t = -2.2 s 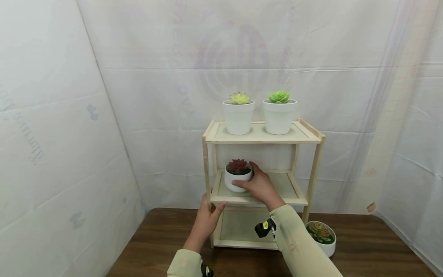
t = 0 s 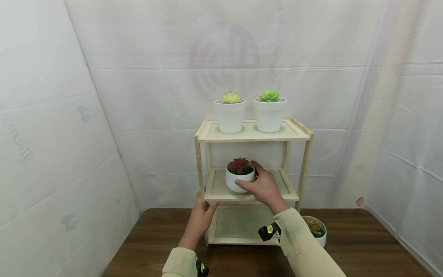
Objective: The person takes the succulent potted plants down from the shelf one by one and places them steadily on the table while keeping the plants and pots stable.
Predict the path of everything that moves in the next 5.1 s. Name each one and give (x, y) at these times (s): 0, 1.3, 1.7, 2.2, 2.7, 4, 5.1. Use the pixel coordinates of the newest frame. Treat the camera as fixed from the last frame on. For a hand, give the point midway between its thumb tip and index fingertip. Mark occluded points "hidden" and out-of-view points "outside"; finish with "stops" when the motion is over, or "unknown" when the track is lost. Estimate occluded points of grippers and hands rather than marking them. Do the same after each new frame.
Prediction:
red succulent in round white pot: (239, 176) (250, 182) (250, 182) (250, 182) (249, 182) (262, 189) (273, 195)
right hand: (238, 170) (248, 177) (249, 176) (247, 173) (243, 175) (254, 182) (266, 189)

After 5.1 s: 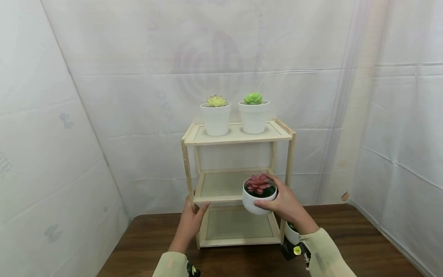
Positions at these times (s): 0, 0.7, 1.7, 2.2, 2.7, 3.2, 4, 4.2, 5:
red succulent in round white pot: (260, 194) (266, 198) (278, 205) (285, 209) (292, 213) (298, 219) (305, 228) (307, 231) (309, 239)
right hand: (253, 188) (260, 191) (272, 199) (278, 202) (286, 207) (292, 212) (300, 223) (302, 226) (306, 233)

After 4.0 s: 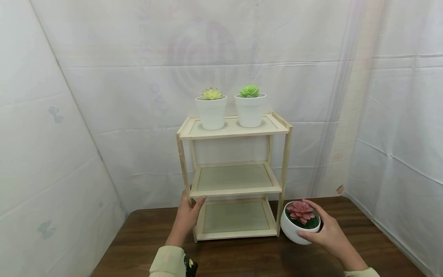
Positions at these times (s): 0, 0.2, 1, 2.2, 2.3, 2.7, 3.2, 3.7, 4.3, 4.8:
red succulent in round white pot: (300, 222) (302, 225) (305, 232) (306, 241) (306, 242) (308, 245) (308, 247) stops
right hand: (296, 217) (298, 219) (301, 226) (302, 234) (302, 235) (303, 239) (304, 241) stops

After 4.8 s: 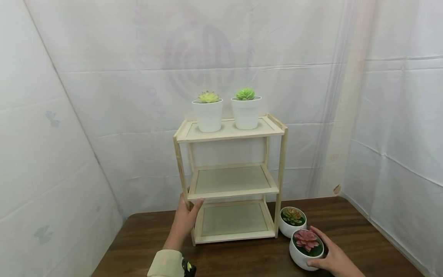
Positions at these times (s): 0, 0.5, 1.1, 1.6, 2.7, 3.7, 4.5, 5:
right hand: (304, 243) (307, 235) (308, 226) (307, 220) (305, 209) (305, 203) (301, 195) (301, 190)

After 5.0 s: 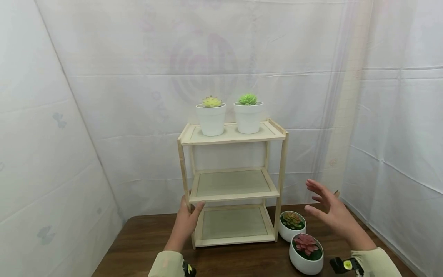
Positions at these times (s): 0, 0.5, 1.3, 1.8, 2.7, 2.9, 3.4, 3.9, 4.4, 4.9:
right hand: (302, 193) (302, 190) (304, 185) (301, 182) (294, 173) (293, 171) (291, 168) (291, 163) (293, 156) (290, 152)

